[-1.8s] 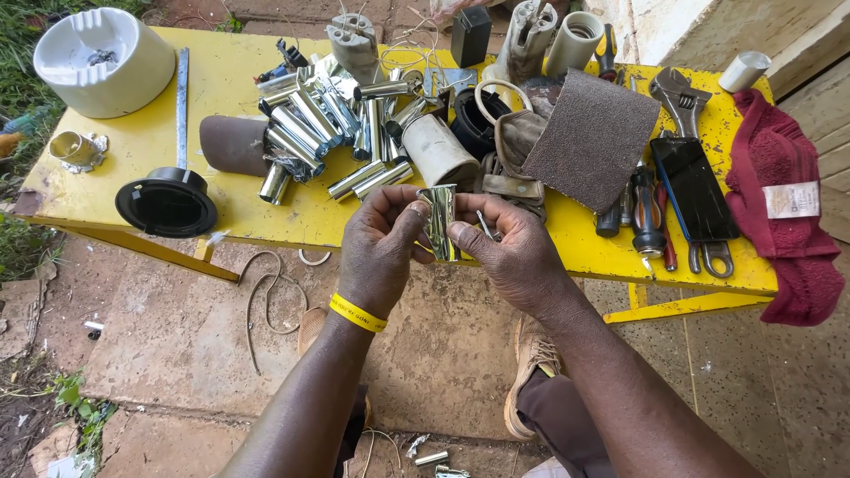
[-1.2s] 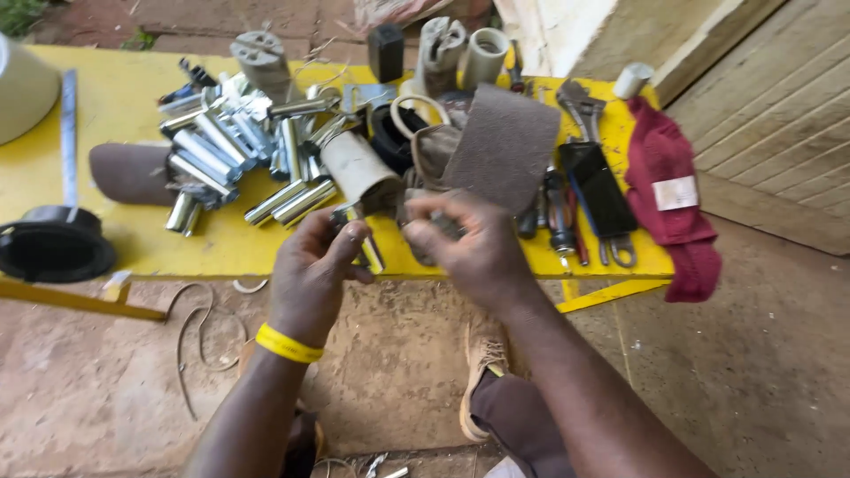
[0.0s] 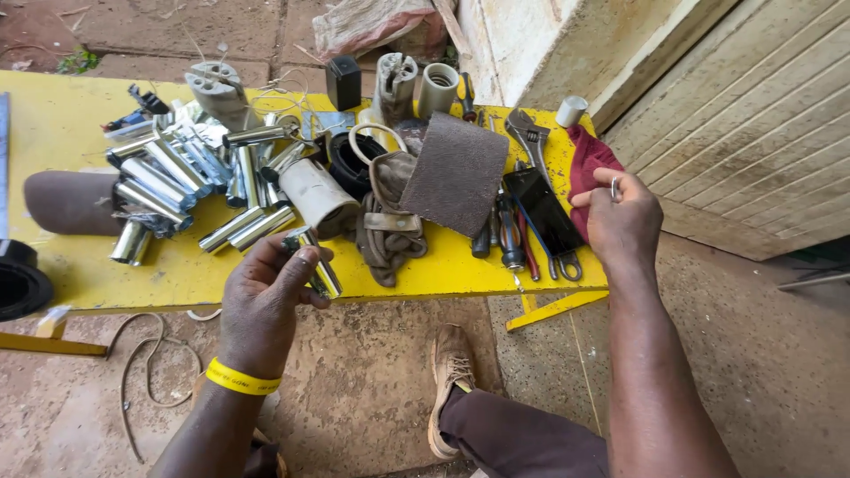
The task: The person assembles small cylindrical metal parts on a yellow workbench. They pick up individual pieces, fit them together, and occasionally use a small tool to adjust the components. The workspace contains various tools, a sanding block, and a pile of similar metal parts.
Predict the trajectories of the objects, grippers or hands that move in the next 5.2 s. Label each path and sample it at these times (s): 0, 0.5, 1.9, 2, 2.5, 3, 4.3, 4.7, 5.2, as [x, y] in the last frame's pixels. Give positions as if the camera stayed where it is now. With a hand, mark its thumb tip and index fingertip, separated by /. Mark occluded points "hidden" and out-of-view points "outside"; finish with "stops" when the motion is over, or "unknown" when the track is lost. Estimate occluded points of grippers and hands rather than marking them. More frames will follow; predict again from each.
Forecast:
shiny metal tube: [317, 263] [320, 264] [269, 247] [254, 264] [258, 285] [269, 278] stops
shiny foil wrapper: [304, 251] [305, 253] [260, 252] [245, 271] [246, 291] [256, 281] [253, 271] stops
small blue-handled tool: [615, 190] [604, 202] [330, 260] [311, 272] [310, 256] [291, 294] [286, 304] [307, 280] [300, 292]
left hand: [312, 252]/[311, 237] [312, 253]/[312, 237] [266, 266]/[249, 237] [249, 277]/[241, 253] [241, 280]/[242, 259] [249, 276]/[260, 248] [263, 278]/[254, 271] stops
right hand: [594, 197]/[587, 177] [585, 212]/[569, 197] [288, 269]/[283, 251] [274, 284]/[267, 270] [306, 239]/[289, 227] [266, 260]/[268, 244] [268, 270]/[260, 257] [295, 253]/[287, 235] [283, 269]/[276, 255]

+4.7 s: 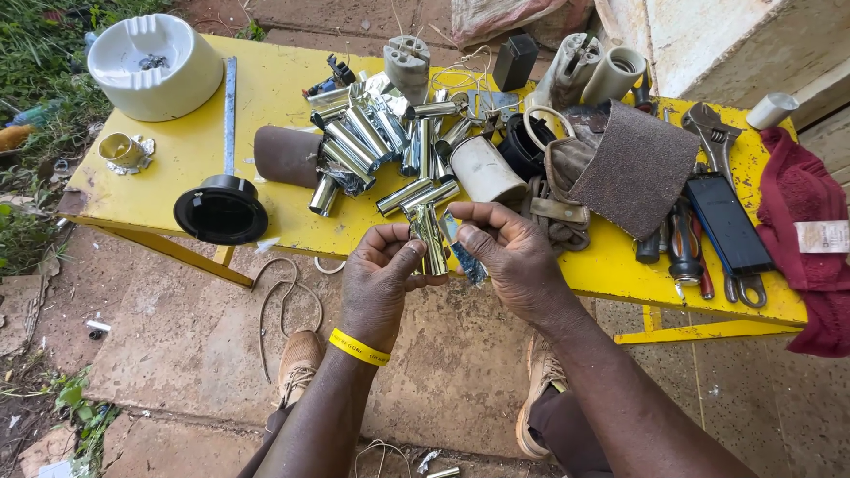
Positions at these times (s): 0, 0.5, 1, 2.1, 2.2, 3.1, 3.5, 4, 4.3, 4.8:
small blue-handled tool: [465, 252] [459, 262] [447, 254] [445, 257] [456, 265] stops
left hand: [424, 241]/[415, 233] [419, 242]/[410, 235] [415, 238]/[406, 232] [416, 239]/[404, 234] [415, 237]/[405, 232] [425, 241]/[410, 234] [428, 240]/[410, 234] [431, 242]/[416, 232] [429, 247]/[425, 211] [431, 250]/[425, 212]
right hand: [460, 225]/[452, 206] [448, 237]/[441, 223] [450, 242]/[441, 231] [448, 244]/[440, 231] [449, 239]/[439, 222] [440, 245]/[440, 227] [443, 234]/[444, 217] [449, 237]/[451, 221] [449, 234]/[450, 220] [457, 233]/[456, 221]

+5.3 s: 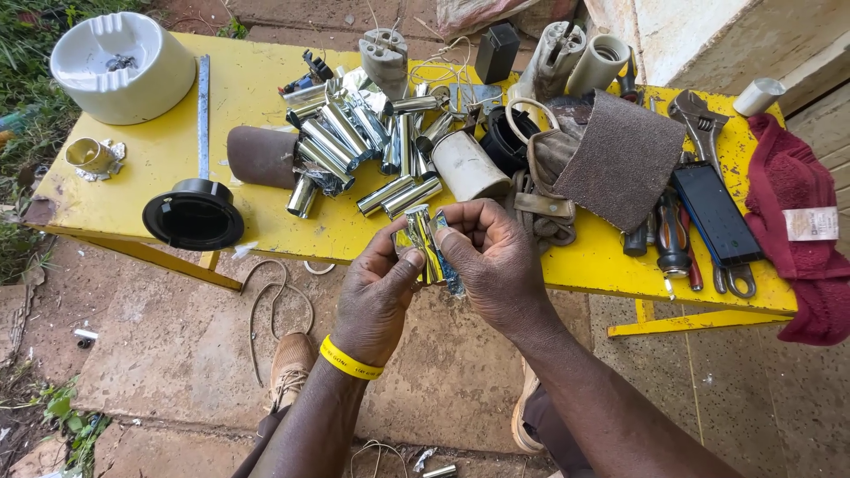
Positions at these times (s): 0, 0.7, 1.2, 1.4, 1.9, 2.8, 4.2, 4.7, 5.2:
shiny metal tube: [426, 246] [432, 248] [431, 248] [431, 248] [433, 255] [434, 254] [470, 214] [457, 225] [439, 241]
shiny metal tube: hidden hidden hidden hidden hidden hidden [381, 230] [396, 188] [396, 188]
shiny foil wrapper: [414, 244] [420, 244] [419, 245] [419, 244] [428, 241] [426, 257] [463, 207] [452, 218] [433, 234]
small blue-handled tool: [449, 266] [453, 264] [455, 262] [469, 248] [462, 242] [474, 230] [494, 251] [484, 253] [475, 262]
left hand: [419, 253]/[413, 211] [426, 253]/[422, 213] [424, 254]/[424, 213] [421, 252]/[425, 216] [437, 262]/[439, 235] [416, 242]/[420, 232] [361, 217]/[361, 212] [364, 213]/[359, 188] [425, 230]/[422, 214]
right hand: [439, 227]/[440, 216] [440, 223]/[446, 213] [440, 226]/[444, 213] [465, 223]/[464, 215] [428, 237]/[434, 229] [439, 223]/[432, 215] [480, 202]/[445, 209] [463, 218]/[441, 217] [447, 233]/[441, 233]

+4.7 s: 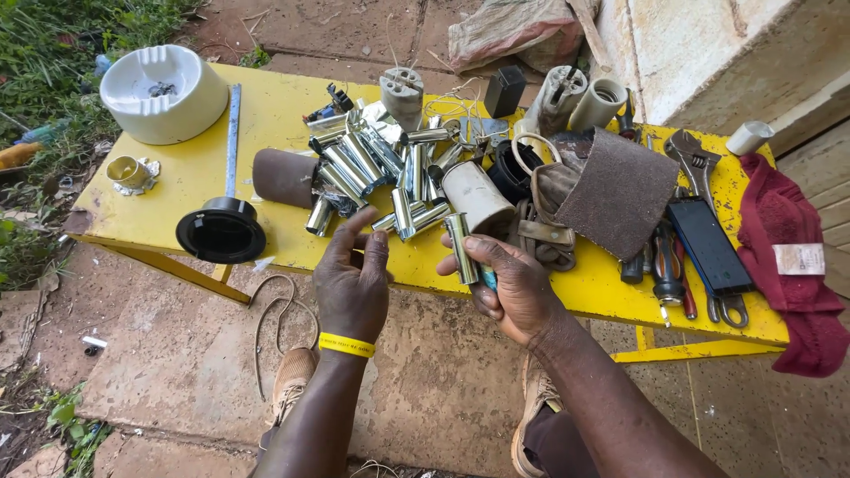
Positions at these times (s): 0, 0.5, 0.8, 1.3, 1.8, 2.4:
shiny metal tube: [462, 248] [445, 263] [436, 265] [443, 260] [475, 243] [449, 248]
shiny foil wrapper: [458, 242] [440, 256] [431, 267] [428, 268] [413, 269] [390, 217]
small blue-handled tool: [487, 275] [478, 283] [474, 273] [466, 256] [494, 273] [478, 263]
left hand: [377, 234]/[373, 211] [432, 252]/[430, 237] [418, 251]/[423, 250] [412, 255]/[416, 258] [384, 242]/[389, 240] [407, 238]/[416, 234]
right hand: [469, 242]/[447, 240] [453, 255]/[447, 255] [438, 248]/[431, 251] [441, 249]/[435, 248] [481, 224]/[446, 231] [430, 264]/[440, 237]

